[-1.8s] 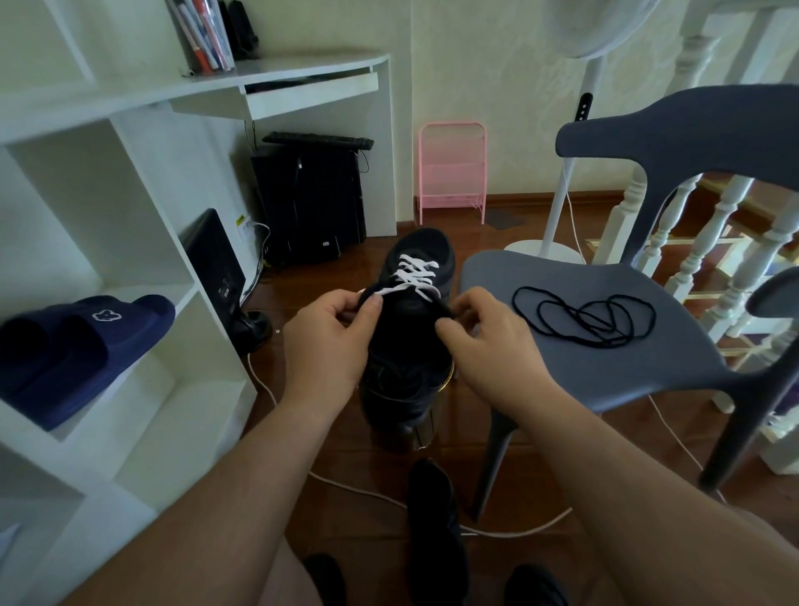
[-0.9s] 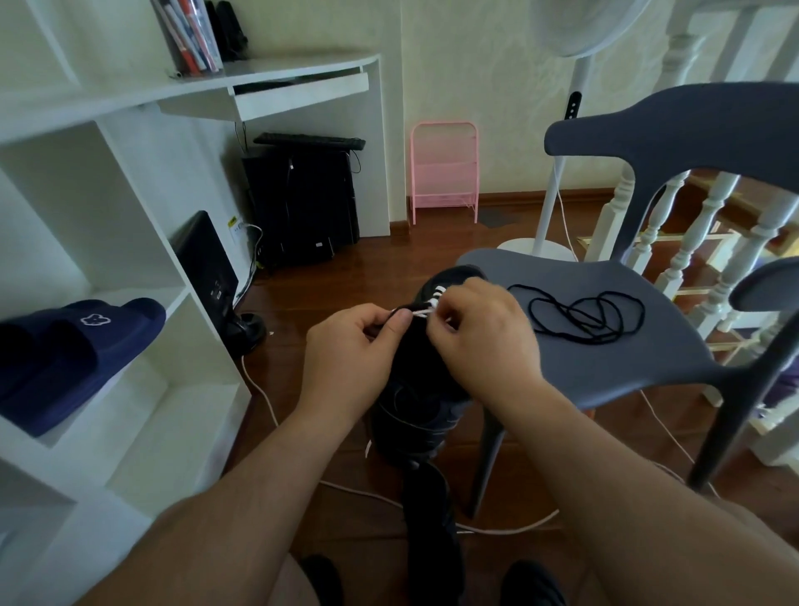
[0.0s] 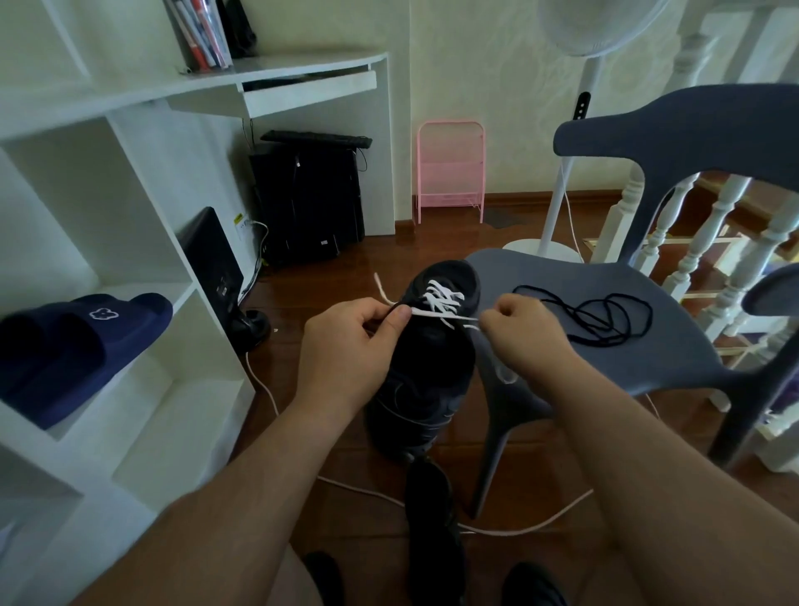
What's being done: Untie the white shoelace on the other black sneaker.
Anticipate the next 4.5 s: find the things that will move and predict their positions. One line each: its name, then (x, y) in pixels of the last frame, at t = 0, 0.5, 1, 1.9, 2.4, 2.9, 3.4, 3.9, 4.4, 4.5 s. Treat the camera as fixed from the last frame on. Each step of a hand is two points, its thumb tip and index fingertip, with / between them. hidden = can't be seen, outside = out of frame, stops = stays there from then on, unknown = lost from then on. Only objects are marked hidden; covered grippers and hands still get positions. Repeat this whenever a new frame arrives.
black sneaker: (424, 355) (419, 367) (416, 350) (424, 365) (425, 345) (424, 367) (414, 356) (430, 360) (430, 377) (429, 374)
white shoelace: (441, 304) (441, 300) (430, 297) (450, 316) (445, 293) (454, 322) (426, 303) (446, 307) (454, 325) (445, 314)
left hand: (401, 304)/(398, 318) (412, 314)/(413, 327) (382, 295)/(380, 319) (411, 314)/(404, 329) (396, 297)/(392, 315) (408, 317)/(398, 337) (386, 305)/(373, 331) (401, 311)/(388, 332) (415, 324)/(401, 343) (408, 317)/(394, 337)
right hand: (487, 318)/(499, 328) (416, 325)/(418, 331) (474, 316)/(491, 333) (426, 312)/(436, 316) (470, 305)/(472, 318) (423, 320)/(437, 317) (475, 298)/(469, 286) (473, 302)/(474, 319) (425, 325)/(426, 331) (446, 322)/(457, 336)

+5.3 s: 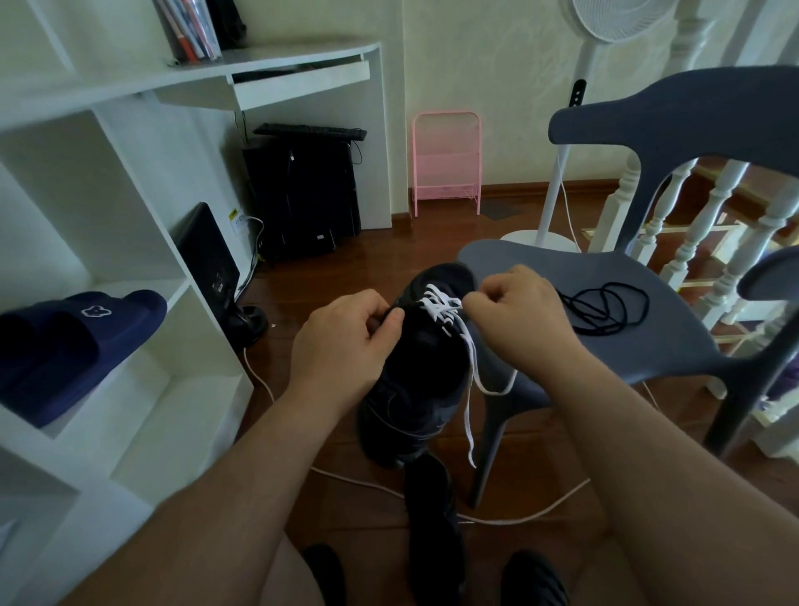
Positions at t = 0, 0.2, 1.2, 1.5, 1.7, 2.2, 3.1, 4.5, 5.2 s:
black sneaker: (418, 362) (421, 362) (423, 351) (423, 344) (421, 348) (425, 343) (415, 339) (405, 344) (404, 348)
white shoelace: (443, 307) (449, 308) (454, 304) (445, 292) (448, 298) (450, 291) (443, 283) (424, 284) (426, 288)
left hand: (395, 310)/(385, 331) (401, 310)/(388, 331) (402, 311)/(389, 327) (393, 303)/(382, 322) (400, 307)/(388, 325) (392, 298)/(383, 317) (379, 290)/(372, 313) (368, 292)/(363, 314) (371, 295)/(364, 317)
right hand: (477, 303)/(509, 319) (474, 300)/(494, 338) (477, 312)/(460, 290) (461, 316)/(449, 316) (458, 324)/(451, 325) (472, 311)/(473, 327) (467, 314)/(461, 311) (496, 298)/(498, 296) (505, 290)/(499, 302)

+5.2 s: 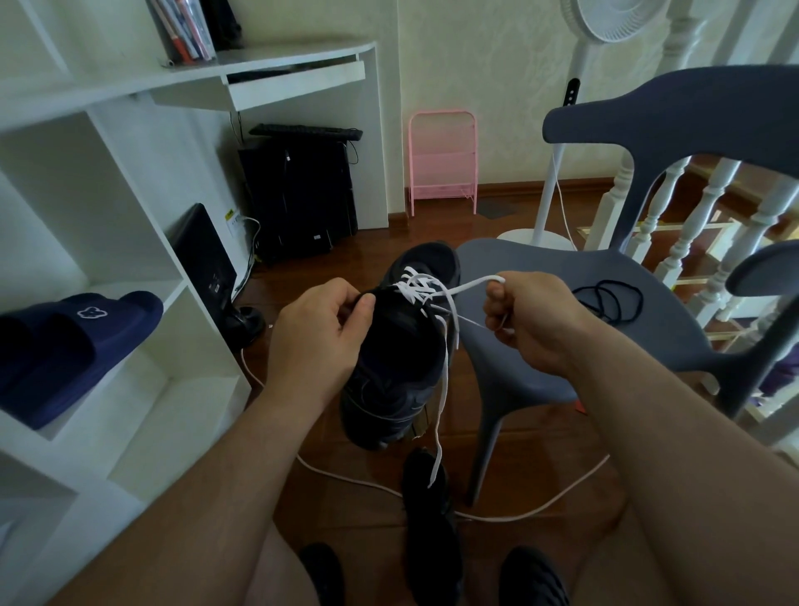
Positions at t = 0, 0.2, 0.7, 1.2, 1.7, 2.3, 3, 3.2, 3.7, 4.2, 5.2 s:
black sneaker: (399, 346) (400, 347) (400, 346) (401, 347) (397, 347) (401, 351) (378, 338) (395, 343) (415, 342) (408, 344) (414, 347)
white shoelace: (421, 287) (421, 287) (420, 288) (421, 288) (421, 292) (429, 295) (392, 280) (411, 283) (404, 291) (383, 293) (388, 300)
left hand: (366, 294)/(359, 316) (365, 294)/(359, 316) (367, 293)/(361, 316) (368, 294)/(361, 316) (364, 294)/(357, 316) (374, 299)/(366, 319) (343, 286)/(337, 309) (365, 292)/(359, 316) (373, 328)/(391, 288) (379, 311)/(383, 306) (386, 325)/(390, 322)
right hand: (500, 289)/(493, 301) (502, 287)/(497, 299) (502, 289)/(495, 299) (502, 294)/(493, 299) (466, 312)/(477, 342) (448, 304)/(451, 299) (483, 273)/(498, 271) (409, 316)/(434, 338) (423, 303)/(460, 330) (411, 306)/(447, 326) (423, 305)/(462, 335)

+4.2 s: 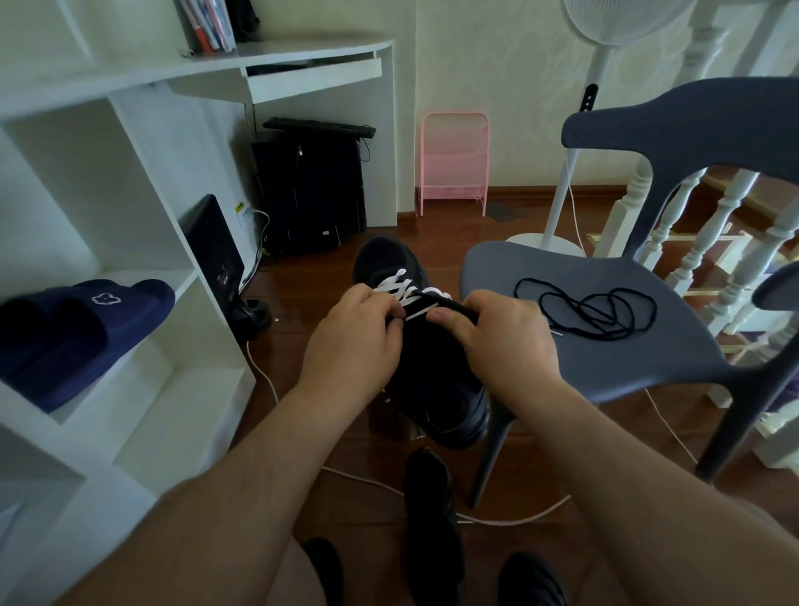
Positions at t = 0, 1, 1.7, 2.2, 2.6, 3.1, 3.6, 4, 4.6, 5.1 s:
black sneaker: (424, 344) (431, 347) (430, 345) (429, 346) (431, 352) (436, 355) (432, 353) (437, 361) (430, 358) (443, 342)
white shoelace: (401, 291) (406, 299) (403, 294) (401, 303) (408, 299) (406, 309) (402, 304) (409, 309) (412, 304) (424, 289)
left hand: (396, 310)/(399, 304) (402, 323)/(406, 321) (413, 322)/(411, 315) (400, 318)/(396, 338) (379, 286)/(379, 305) (415, 330)/(401, 340) (401, 318)/(392, 343) (420, 341)/(399, 330) (403, 321)/(400, 331) (334, 304)/(343, 298)
right hand: (430, 306)/(464, 327) (442, 305)/(480, 337) (448, 296)/(481, 332) (452, 295)/(486, 327) (462, 309)/(481, 341) (456, 305)/(486, 336) (450, 305)/(461, 330) (445, 313)/(471, 341) (443, 311)/(474, 343) (471, 294)/(499, 329)

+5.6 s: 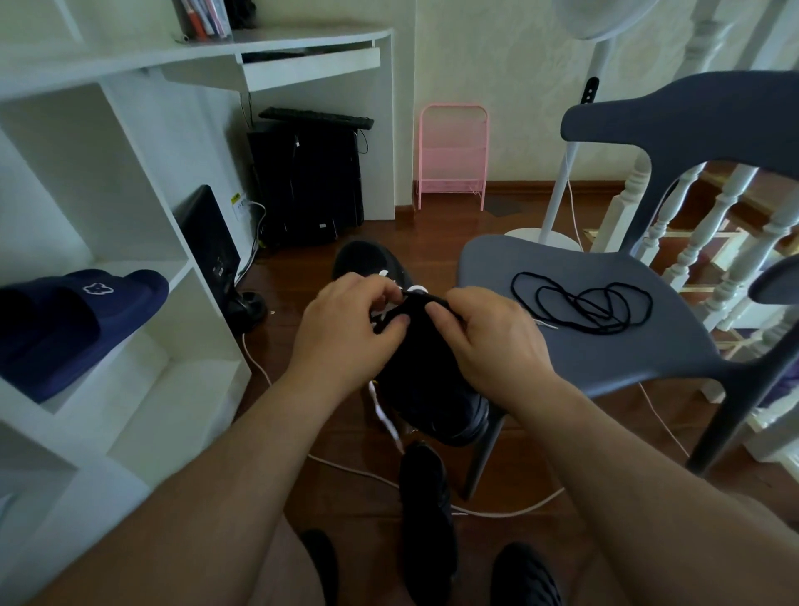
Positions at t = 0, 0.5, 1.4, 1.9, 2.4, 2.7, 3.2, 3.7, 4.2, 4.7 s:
black sneaker: (418, 346) (406, 346) (421, 353) (422, 346) (423, 355) (421, 345) (431, 339) (428, 341) (429, 334) (417, 332)
white shoelace: (398, 286) (392, 287) (410, 297) (406, 298) (407, 301) (405, 294) (409, 295) (411, 291) (416, 282) (410, 279)
left hand: (406, 313)/(401, 301) (392, 291)/(385, 303) (419, 307)/(412, 311) (392, 308)/(387, 347) (424, 327)/(423, 339) (415, 312)/(420, 334) (394, 334)/(390, 356) (423, 328)/(409, 330) (361, 318)/(377, 320) (403, 324)/(386, 309)
right hand: (432, 307)/(459, 332) (427, 312)/(435, 318) (429, 304)/(455, 336) (450, 296)/(456, 311) (443, 306)/(458, 328) (445, 303)/(455, 323) (458, 292)/(466, 308) (459, 294)/(468, 315) (470, 287)/(477, 312) (443, 298)/(455, 320)

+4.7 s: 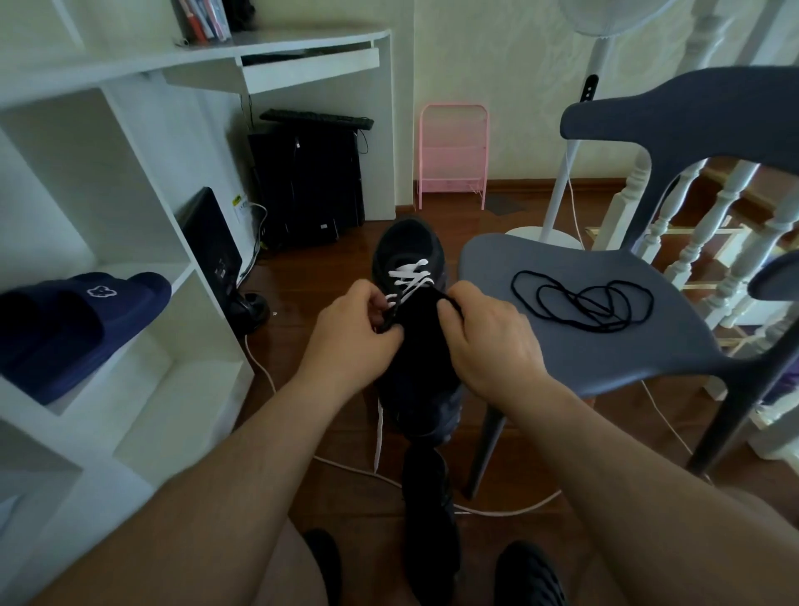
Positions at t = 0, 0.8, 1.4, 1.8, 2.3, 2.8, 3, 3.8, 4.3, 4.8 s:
black sneaker: (417, 331) (407, 363) (402, 357) (412, 389) (400, 375) (419, 383) (405, 371) (404, 371) (408, 379) (393, 370)
white shoelace: (409, 279) (420, 305) (428, 304) (432, 328) (421, 318) (431, 316) (428, 310) (428, 310) (429, 319) (422, 312)
left hand: (403, 324)/(386, 308) (400, 300)/(396, 305) (385, 299)/(384, 298) (417, 321)/(413, 325) (392, 312)/(386, 317) (415, 316)/(409, 321) (394, 307)/(389, 311) (392, 309)/(387, 312) (411, 315)/(407, 319) (385, 306)/(378, 312)
right hand: (443, 297)/(455, 319) (423, 319)/(421, 299) (483, 310)/(492, 320) (418, 332)/(423, 328) (481, 334)/(483, 325) (440, 318)/(446, 330) (495, 325)/(512, 333) (469, 316)/(486, 331) (414, 321)/(423, 319) (474, 312)/(473, 310)

